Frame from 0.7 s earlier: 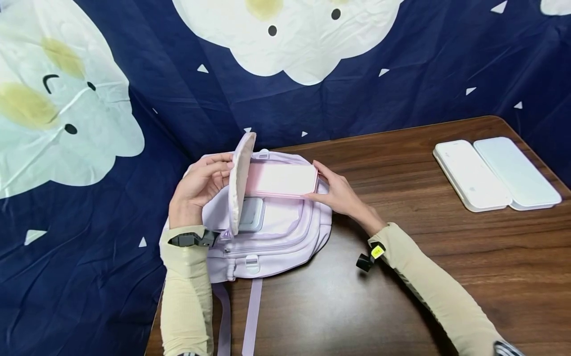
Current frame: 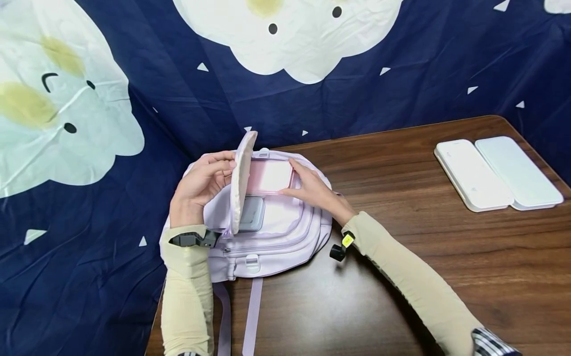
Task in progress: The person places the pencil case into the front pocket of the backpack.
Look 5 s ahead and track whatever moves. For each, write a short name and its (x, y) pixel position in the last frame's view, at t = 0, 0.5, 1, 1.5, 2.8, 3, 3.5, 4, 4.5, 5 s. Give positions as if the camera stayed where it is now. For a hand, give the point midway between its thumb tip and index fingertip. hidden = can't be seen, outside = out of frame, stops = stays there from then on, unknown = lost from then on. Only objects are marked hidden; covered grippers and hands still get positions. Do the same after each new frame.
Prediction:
right hand: (277, 174) (264, 172) (270, 176) (275, 187) (282, 172) (292, 167) (312, 162) (321, 162) (344, 153) (360, 150)

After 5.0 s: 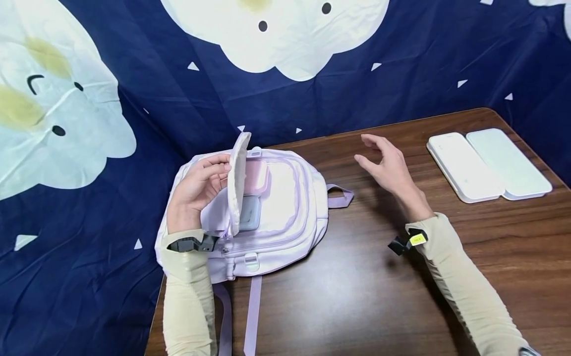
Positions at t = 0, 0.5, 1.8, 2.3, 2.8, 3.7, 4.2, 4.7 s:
right hand: (353, 146) (372, 142) (428, 147) (449, 153) (467, 159) (478, 171) (465, 184) (468, 183)

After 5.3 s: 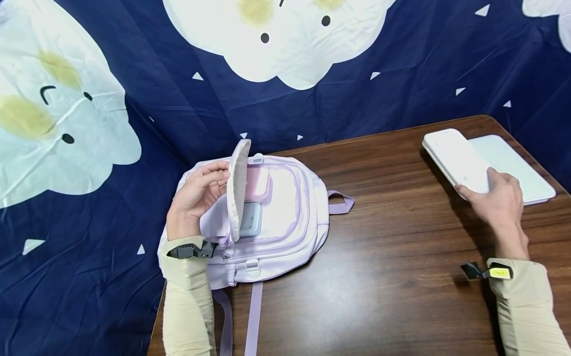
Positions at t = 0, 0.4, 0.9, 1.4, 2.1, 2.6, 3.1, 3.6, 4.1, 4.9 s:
white pencil case: (459, 163) (457, 155) (452, 152) (440, 150) (404, 153) (373, 161) (346, 174) (325, 190) (301, 210) (279, 215)
right hand: (472, 176) (472, 170) (469, 167) (456, 164) (421, 167) (393, 173) (366, 183) (342, 196) (319, 213) (295, 215)

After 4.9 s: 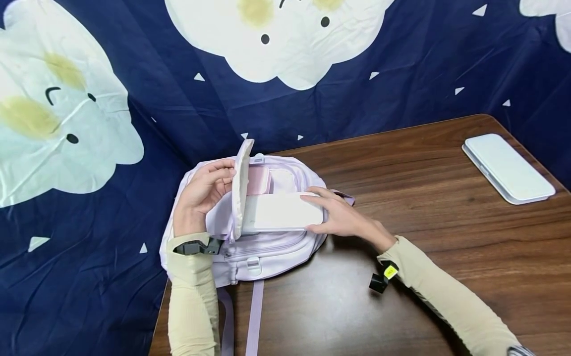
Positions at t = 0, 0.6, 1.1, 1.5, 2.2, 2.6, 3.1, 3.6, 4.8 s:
white pencil case: (279, 213) (271, 211) (264, 210) (260, 209) (260, 208) (260, 208) (259, 207) (254, 207) (254, 210)
right hand: (296, 213) (285, 210) (268, 209) (256, 209) (267, 207) (275, 214) (273, 211) (261, 213) (292, 181)

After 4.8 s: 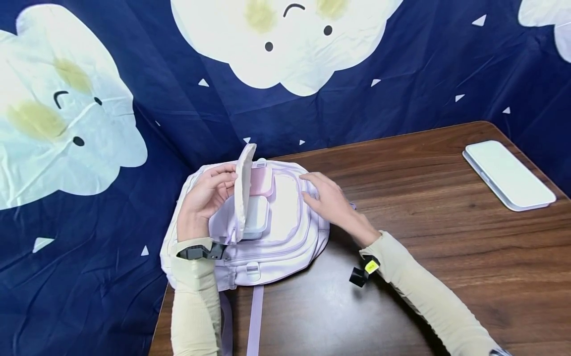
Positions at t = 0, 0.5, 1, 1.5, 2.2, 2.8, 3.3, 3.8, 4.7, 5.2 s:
right hand: (294, 184) (317, 175) (334, 173) (358, 164) (391, 156) (421, 155) (441, 156) (457, 156) (480, 160) (500, 165)

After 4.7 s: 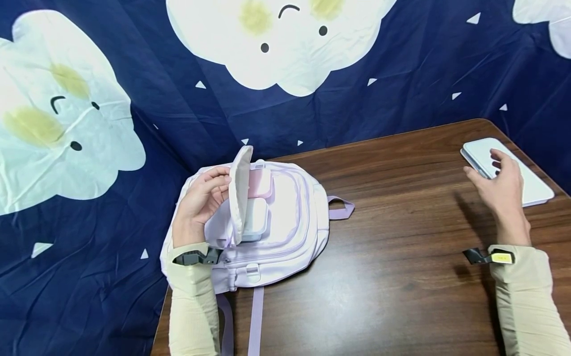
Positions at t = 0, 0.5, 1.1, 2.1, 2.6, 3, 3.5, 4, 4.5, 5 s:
pale blue pencil case: (505, 168) (505, 168) (505, 168) (503, 171) (505, 172) (503, 169) (493, 160) (484, 151) (470, 147) (446, 144)
right hand: (477, 158) (497, 162) (521, 175) (519, 189) (523, 188) (521, 184) (514, 176) (506, 167) (492, 163) (469, 159)

